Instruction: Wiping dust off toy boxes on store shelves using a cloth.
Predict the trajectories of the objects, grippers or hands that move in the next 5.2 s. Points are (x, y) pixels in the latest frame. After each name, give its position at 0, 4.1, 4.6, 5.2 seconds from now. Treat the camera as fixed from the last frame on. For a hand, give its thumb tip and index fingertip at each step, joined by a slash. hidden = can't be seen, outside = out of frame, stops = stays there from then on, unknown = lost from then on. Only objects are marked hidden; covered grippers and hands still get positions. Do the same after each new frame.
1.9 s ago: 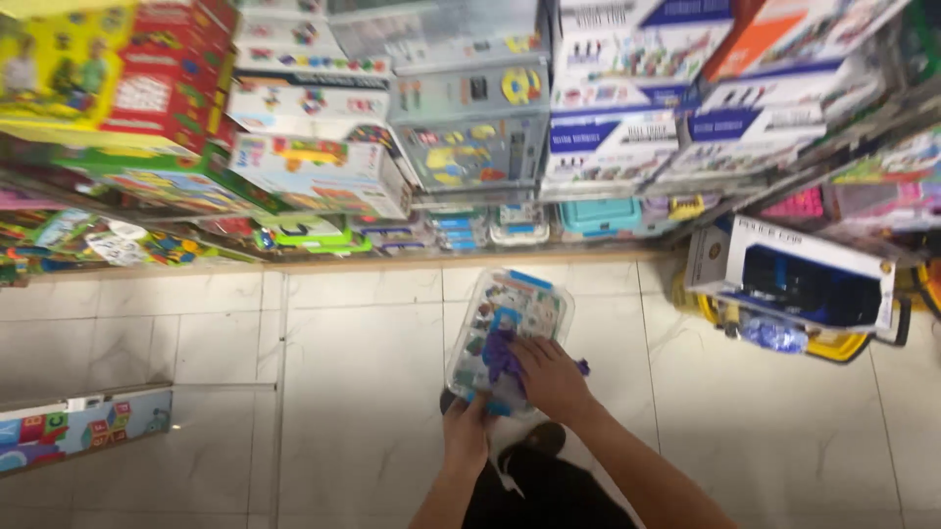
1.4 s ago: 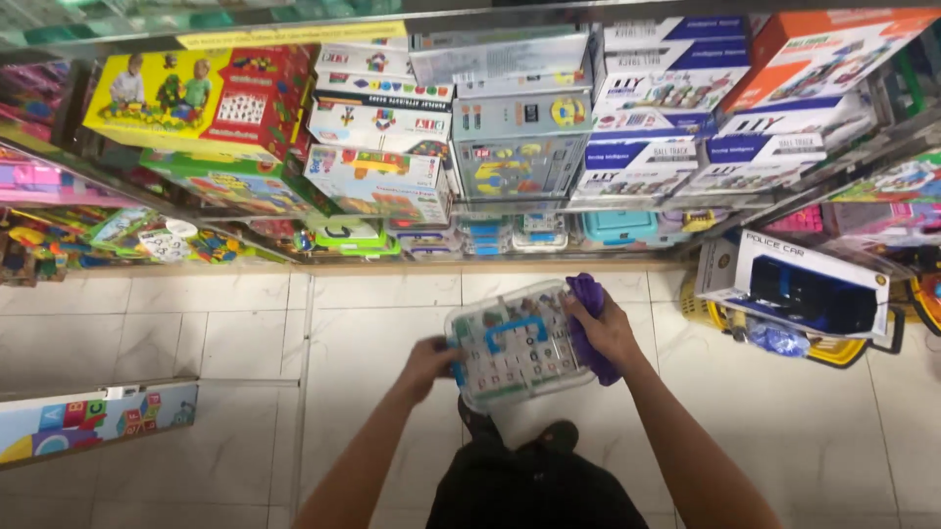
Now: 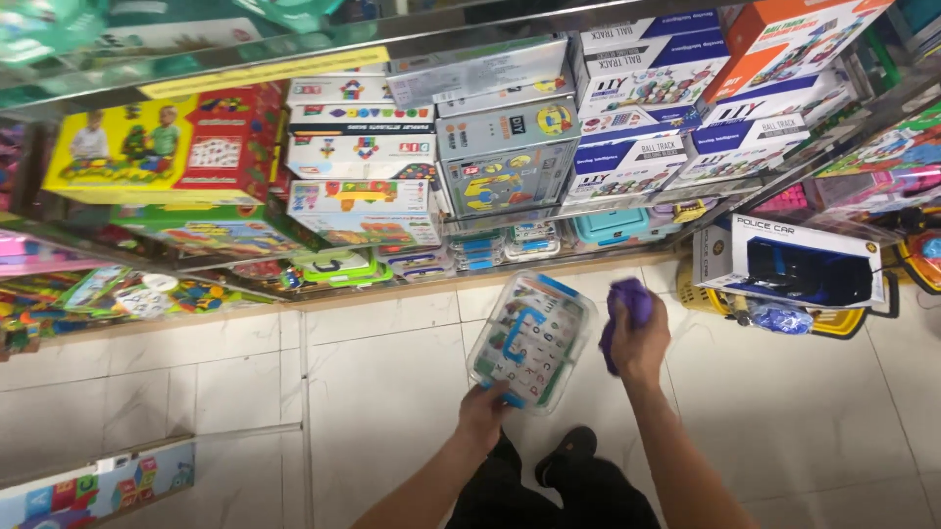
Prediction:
purple cloth: (626, 312) hidden hidden (493, 366)
lime green plastic case with dark handle: (337, 266) (342, 277) (326, 274) (328, 329)
left hand: (506, 382)/(506, 376) (348, 284)/(346, 284) (334, 292)/(328, 288) (323, 389)/(321, 382)

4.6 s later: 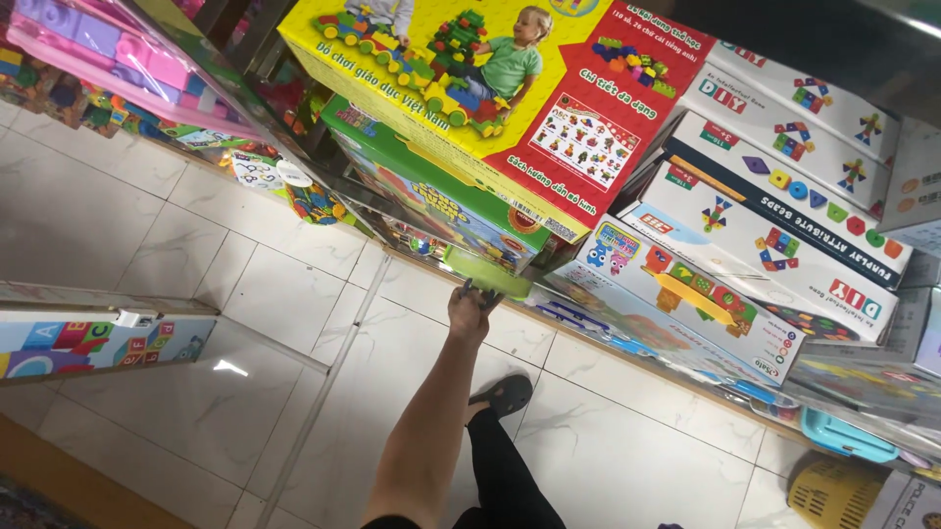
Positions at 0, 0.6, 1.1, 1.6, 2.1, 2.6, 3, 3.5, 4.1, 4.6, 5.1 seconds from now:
purple cloth: hidden (635, 517) outside outside outside (807, 528) (728, 476) (728, 501) outside outside outside
lime green plastic case with dark handle: (488, 273) (470, 354) outside outside outside outside outside outside outside outside outside
left hand: (482, 297)/(475, 286) (421, 416)/(422, 404) outside outside/(413, 514) outside outside outside outside (340, 506)/(404, 490) (386, 512)/(432, 486) (377, 494)/(434, 503)

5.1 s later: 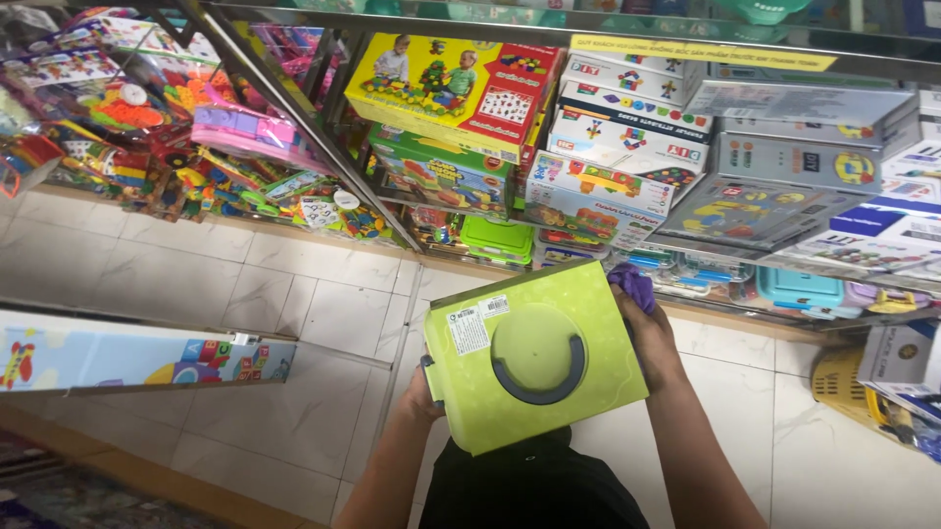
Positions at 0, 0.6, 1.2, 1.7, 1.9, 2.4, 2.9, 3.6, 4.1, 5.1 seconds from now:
purple cloth: (632, 287) (582, 265) (525, 307) (516, 347) (488, 344) (504, 274) (542, 298) (556, 237) (590, 288) (600, 309)
lime green plastic case with dark handle: (535, 356) (512, 345) (515, 321) hidden hidden hidden hidden hidden (470, 316) (484, 336)
left hand: (438, 337)/(472, 339) (426, 334)/(464, 312) (431, 321)/(473, 298) unknown
right hand: (618, 289)/(605, 285) (567, 266)/(592, 230) (507, 327)/(495, 270) (497, 366)/(490, 327) (465, 381)/(429, 345) (490, 334)/(454, 293) (532, 338)/(504, 292) (570, 264)/(563, 208) (582, 297)/(601, 252) (595, 322)/(604, 285)

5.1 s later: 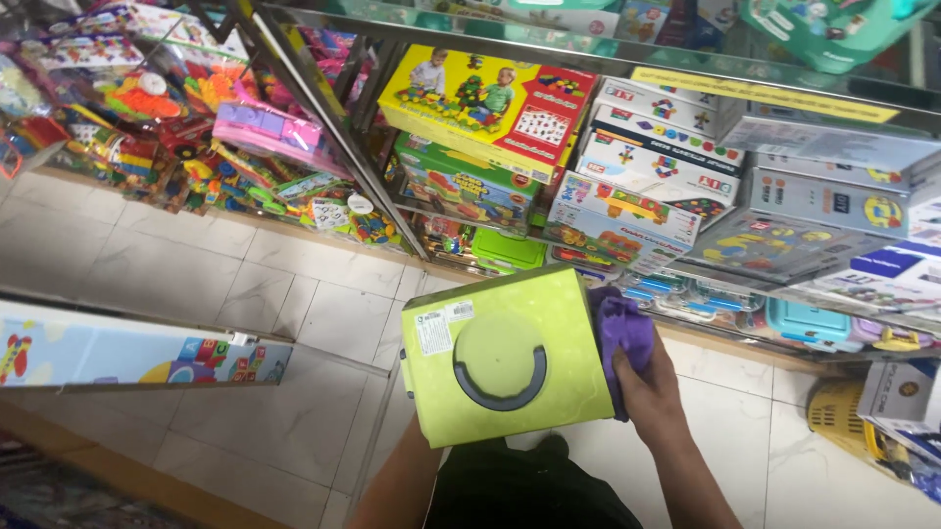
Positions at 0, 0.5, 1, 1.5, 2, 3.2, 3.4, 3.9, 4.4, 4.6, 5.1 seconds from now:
purple cloth: (622, 338) (642, 303) (623, 247) (609, 311) (581, 289) (513, 310) (525, 321) (607, 384) (636, 373) (630, 383) (634, 370)
lime green plastic case with dark handle: (501, 357) (522, 300) (502, 289) (432, 265) (435, 289) (493, 409) (494, 413) (487, 378) (532, 378) (532, 391) (541, 383)
right hand: (616, 350)/(627, 314) (637, 298)/(635, 280) (624, 243)/(610, 234) (607, 326)/(624, 310) (599, 284)/(589, 264) (515, 319)/(506, 312) (528, 333)/(509, 327) (599, 387)/(602, 384) (610, 386)/(615, 352) (607, 396)/(611, 363) (612, 377)/(612, 349)

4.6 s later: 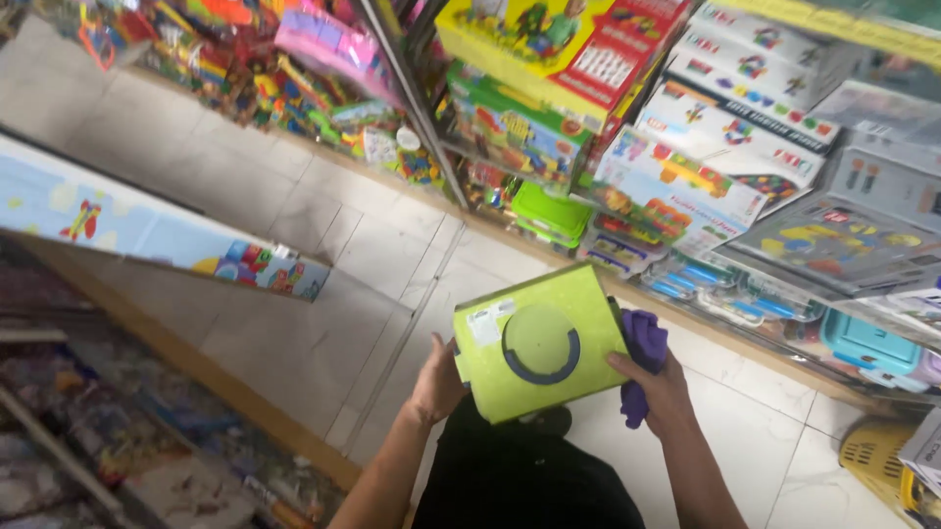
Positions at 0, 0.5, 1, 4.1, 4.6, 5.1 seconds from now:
purple cloth: (641, 353) (649, 340) (603, 288) hidden hidden (578, 318)
lime green plastic case with dark handle: (538, 342) (548, 337) (527, 322) (534, 200) stops
yellow and red building blocks box: (559, 47) (559, 47) (559, 47) (559, 47) (518, 47) (520, 66)
left hand: (451, 338)/(476, 329) (467, 354)/(476, 343) (484, 374)/(487, 359) (472, 162)/(479, 160) (494, 52)/(508, 73) (492, 95)/(504, 105)
right hand: (613, 360)/(626, 331) (623, 343)/(631, 317) (583, 302)/(589, 274) unknown

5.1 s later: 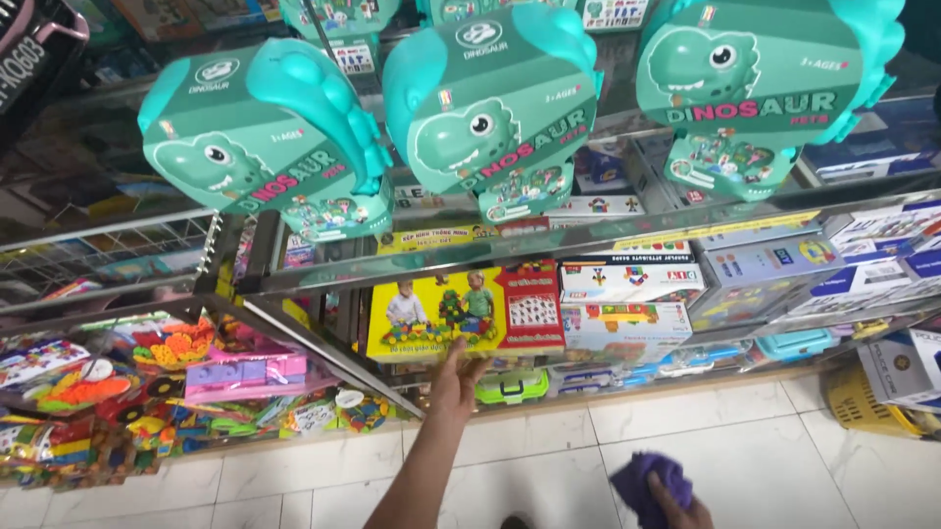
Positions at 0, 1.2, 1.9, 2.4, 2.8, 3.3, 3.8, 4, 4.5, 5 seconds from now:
purple cloth: (650, 485) (724, 508) (724, 514) outside outside outside outside outside (646, 459) (707, 448)
yellow and red building blocks box: (465, 306) outside (484, 311) (465, 294) stops
green mini construction toy box: (419, 375) (419, 375) (419, 375) (419, 375) (419, 375) (419, 375) (470, 347) (468, 361) (515, 445) (605, 500)
left hand: (460, 343)/(467, 341) outside (473, 357)/(477, 347) (456, 306)/(455, 304) (452, 304)/(452, 306) (450, 306)/(451, 305) (461, 369)/(460, 337) (456, 376)/(458, 343) (489, 442)/(487, 385) (536, 455)/(507, 399)
right hand: (664, 492)/(662, 491) outside/(685, 508) (708, 491)/(713, 492) outside outside outside outside (667, 528)/outside (618, 479)/(639, 450) (681, 472)/(663, 449)

